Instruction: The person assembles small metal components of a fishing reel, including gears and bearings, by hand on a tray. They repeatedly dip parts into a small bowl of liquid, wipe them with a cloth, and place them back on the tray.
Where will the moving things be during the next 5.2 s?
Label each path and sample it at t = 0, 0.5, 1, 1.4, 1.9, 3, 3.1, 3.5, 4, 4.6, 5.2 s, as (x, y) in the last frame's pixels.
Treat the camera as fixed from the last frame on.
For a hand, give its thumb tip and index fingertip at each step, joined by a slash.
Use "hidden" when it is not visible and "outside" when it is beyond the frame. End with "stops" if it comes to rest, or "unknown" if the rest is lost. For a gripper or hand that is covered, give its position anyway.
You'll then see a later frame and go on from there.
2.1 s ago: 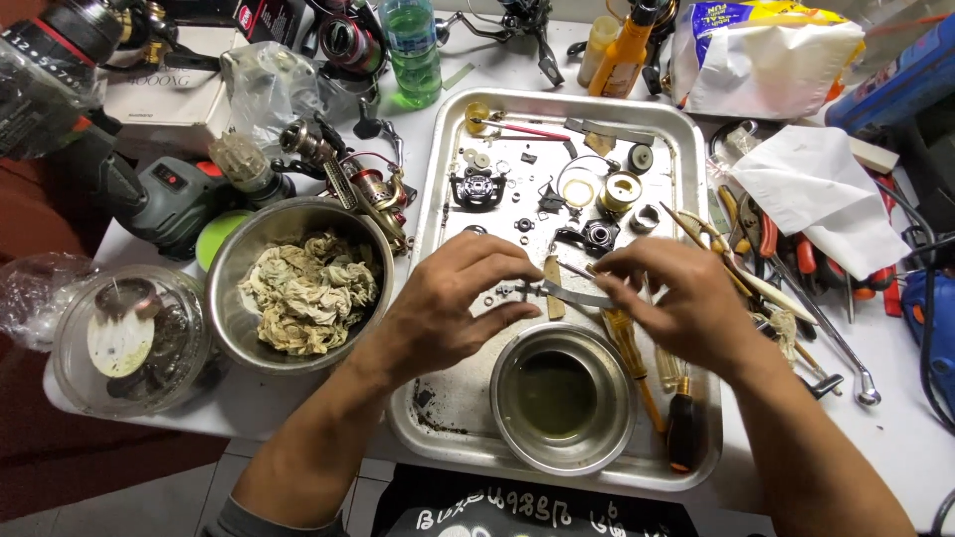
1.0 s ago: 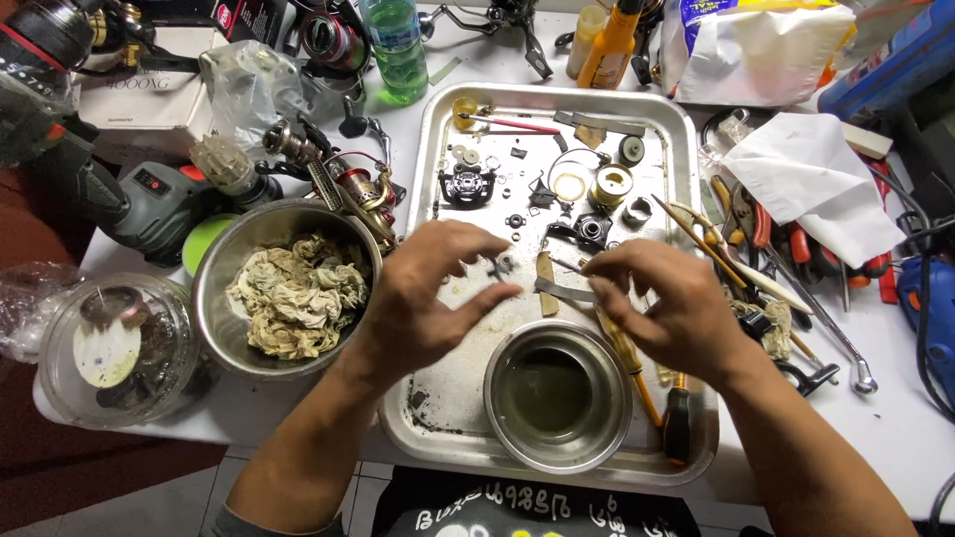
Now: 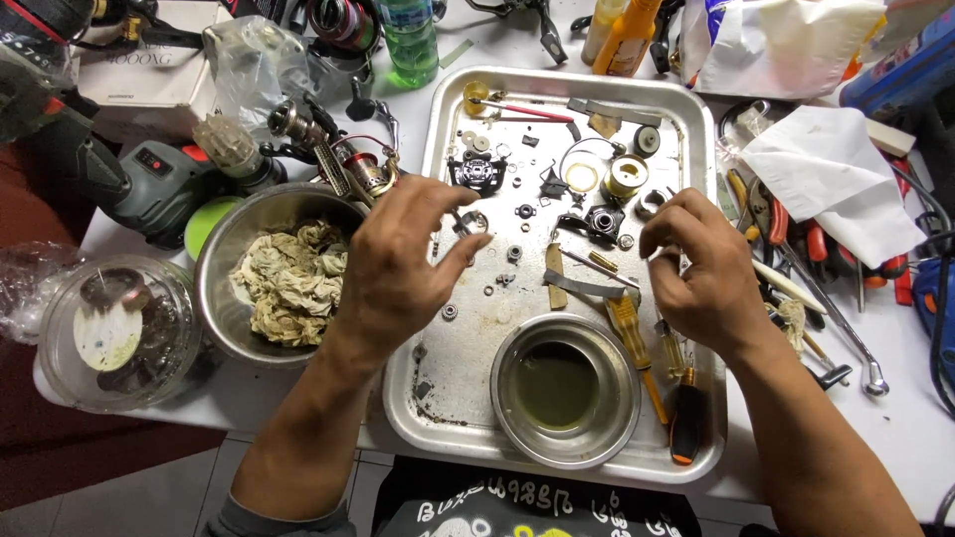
small silver gear with shaft: (464, 221) (487, 310) (492, 268) (385, 191) (341, 173) (325, 184) (327, 188) (317, 188) (299, 182) (295, 178) (291, 179)
gold and red fishing reel: (363, 172) (363, 172) (363, 172) (363, 172) (363, 172) (363, 172) (363, 172) (372, 174) (359, 147) (378, 121) (387, 136)
left hand: (487, 236)/(474, 197) (489, 332)/(494, 302) (501, 282)/(501, 257) (414, 202)/(358, 178) (365, 184)/(321, 161) (355, 196)/(295, 169) (356, 198)/(296, 175) (344, 203)/(280, 174) (322, 199)/(260, 174) (320, 192)/(259, 167) (313, 195)/(250, 170)
right hand: (668, 247)/(643, 252) (623, 245)/(623, 236) (655, 226)/(663, 223) (630, 230)/(632, 226) (478, 245)/(451, 234) (395, 236)/(373, 249) (396, 237)/(395, 251) (399, 219)/(382, 227) (385, 181)/(370, 162) (340, 168)/(357, 154) (373, 205)/(395, 218)

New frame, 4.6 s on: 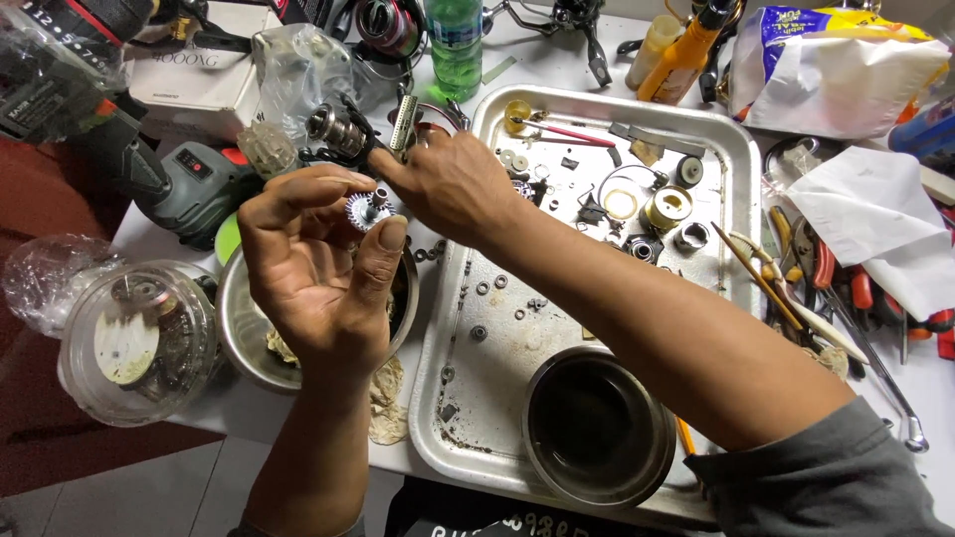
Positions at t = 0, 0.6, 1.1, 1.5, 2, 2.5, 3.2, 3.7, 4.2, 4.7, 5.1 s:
small silver gear with shaft: (369, 209) (364, 210) (406, 214) (577, 312) (624, 366) (633, 373) (638, 379) (635, 382) (628, 367) (634, 371) (634, 373)
left hand: (392, 224)/(334, 196) (385, 227)/(326, 199) (424, 232)/(366, 200) (597, 347)/(582, 291) (628, 393)/(649, 344) (634, 387)/(638, 360) (642, 392)/(639, 374) (636, 398)/(642, 370) (637, 401)/(635, 347) (639, 401)/(641, 350) (634, 394)/(640, 355)
right hand: (385, 181)/(402, 168) (412, 218)/(432, 233) (442, 208)/(444, 209) (629, 325)/(626, 317) (637, 379)/(644, 377) (653, 377)/(638, 388) (645, 364)/(647, 391) (650, 368)/(644, 383) (667, 369)/(658, 339) (650, 383)/(652, 364) (663, 375)/(653, 371)

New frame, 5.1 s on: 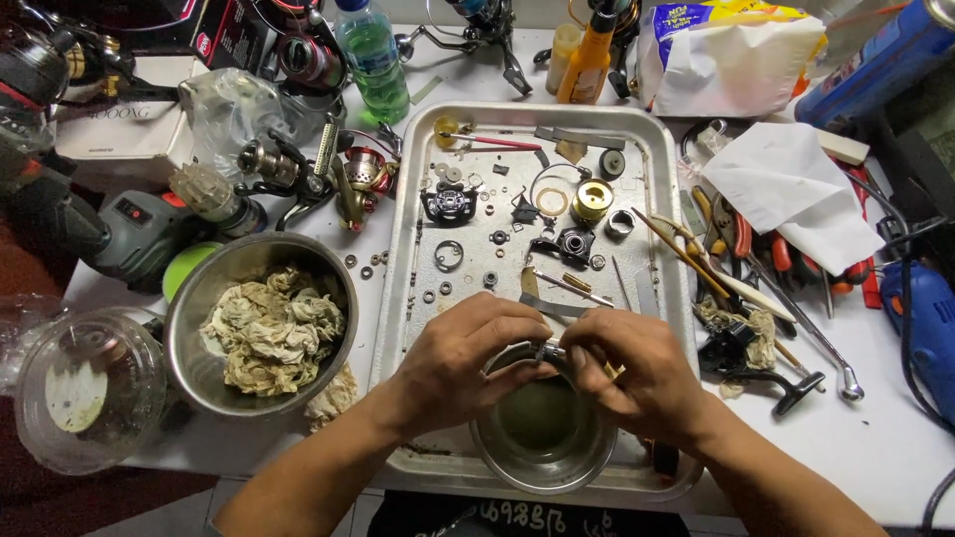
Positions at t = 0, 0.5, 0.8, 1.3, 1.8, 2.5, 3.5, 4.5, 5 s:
small silver gear with shaft: (545, 352) (546, 355) (540, 348) (540, 351) (501, 303) (369, 228) (364, 228) (384, 233) (389, 234)
left hand: (546, 371)/(544, 333) (552, 371)/(551, 332) (550, 374)/(543, 321) (551, 382)/(543, 326) (512, 328)/(507, 277) (378, 247)/(356, 213) (374, 245)/(356, 213) (391, 249)/(376, 214) (398, 250)/(383, 216)
right hand: (573, 350)/(565, 348) (570, 363)/(554, 346) (564, 350)/(547, 341) (555, 367)/(550, 339) (564, 338)/(553, 315) (542, 289)/(543, 273) (439, 276)/(443, 273) (442, 266)/(431, 267) (444, 269)/(433, 268)

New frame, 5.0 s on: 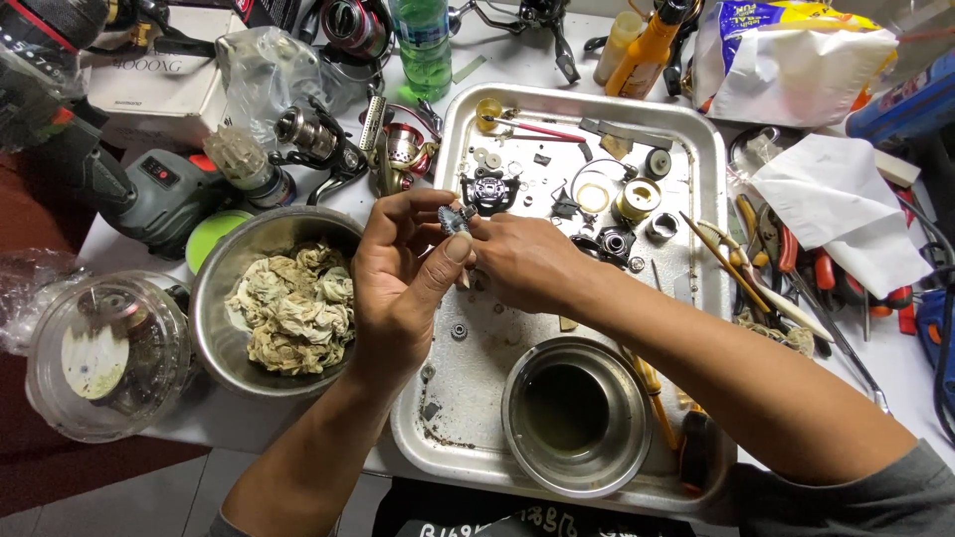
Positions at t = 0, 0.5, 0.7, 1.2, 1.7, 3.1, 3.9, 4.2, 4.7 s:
small silver gear with shaft: (454, 221) (473, 229) (507, 251) (543, 279) (547, 288) (550, 288) (476, 232) (488, 240) (524, 256)
left hand: (463, 239)/(447, 202) (481, 250)/(467, 210) (515, 272)/(506, 229) (552, 305)/(543, 257) (558, 313)/(553, 264) (541, 310)/(550, 261) (489, 252)/(475, 204) (503, 262)/(489, 215) (535, 277)/(532, 243)
right hand: (486, 260)/(473, 258) (504, 259)/(492, 247) (567, 269)/(553, 248) (580, 280)/(571, 266) (581, 286)/(578, 274) (583, 305)/(590, 283) (492, 273)/(499, 268) (561, 262)/(559, 247) (731, 230)/(730, 221)

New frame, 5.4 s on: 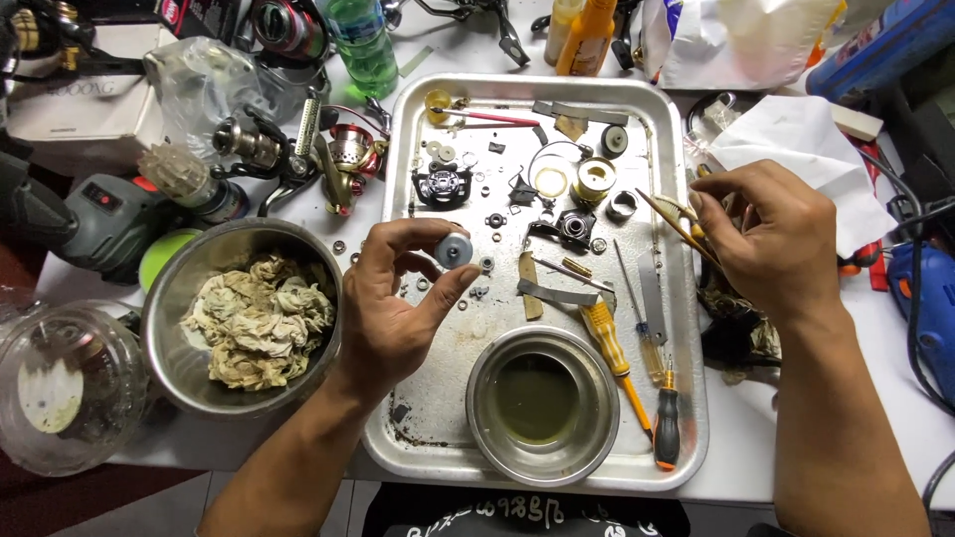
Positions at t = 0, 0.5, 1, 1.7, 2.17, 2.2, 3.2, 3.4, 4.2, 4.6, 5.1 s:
small silver gear with shaft: (454, 251) (463, 249) (488, 268) (512, 307) (531, 308) (532, 308) (442, 256) (397, 245) (432, 253) (466, 277) (497, 291)
left hand: (471, 275)/(444, 235) (470, 272)/(459, 232) (496, 292)/(491, 253) (522, 327)/(515, 288) (520, 319)/(516, 308) (520, 318)/(516, 307) (451, 281)/(436, 230) (418, 267)/(382, 229) (455, 274)/(417, 235) (482, 300)/(456, 258) (508, 313)/(484, 275)
right hand: (697, 196)/(696, 184) (688, 209)/(687, 192) (739, 187)/(731, 176) (531, 311)/(526, 305) (552, 319)/(540, 297) (552, 319)/(538, 297) (460, 259)/(440, 268) (462, 290)/(456, 267) (466, 304)/(473, 282) (518, 263)/(513, 246) (522, 288)/(521, 273)

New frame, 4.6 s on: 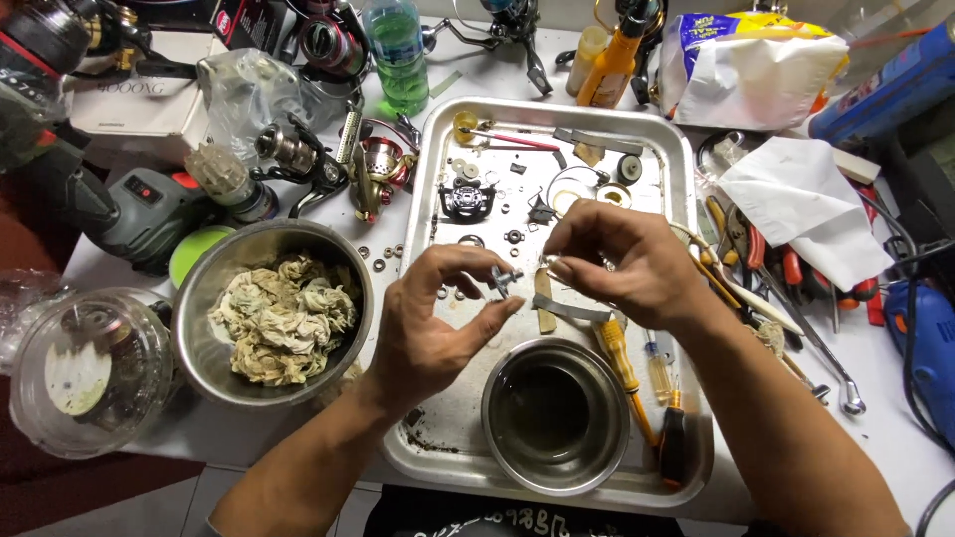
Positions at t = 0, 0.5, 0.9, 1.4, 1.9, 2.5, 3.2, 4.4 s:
small silver gear with shaft: (501, 280) (527, 296) (527, 302) (548, 326) (555, 339) (553, 339) stops
left hand: (514, 303)/(493, 262) (536, 317)/(517, 281) (535, 322)/(525, 286) (554, 346)/(552, 306) (557, 359)/(557, 320) (559, 358)/(555, 321) (562, 360)/(556, 325) (561, 369)/(554, 327)
right hand: (548, 272)/(544, 256) (551, 295)/(550, 281) (549, 301)/(547, 292) (567, 330)/(559, 319) (573, 346)/(564, 334) (573, 340)/(561, 338) (566, 344)/(556, 346) (572, 350)/(564, 352)

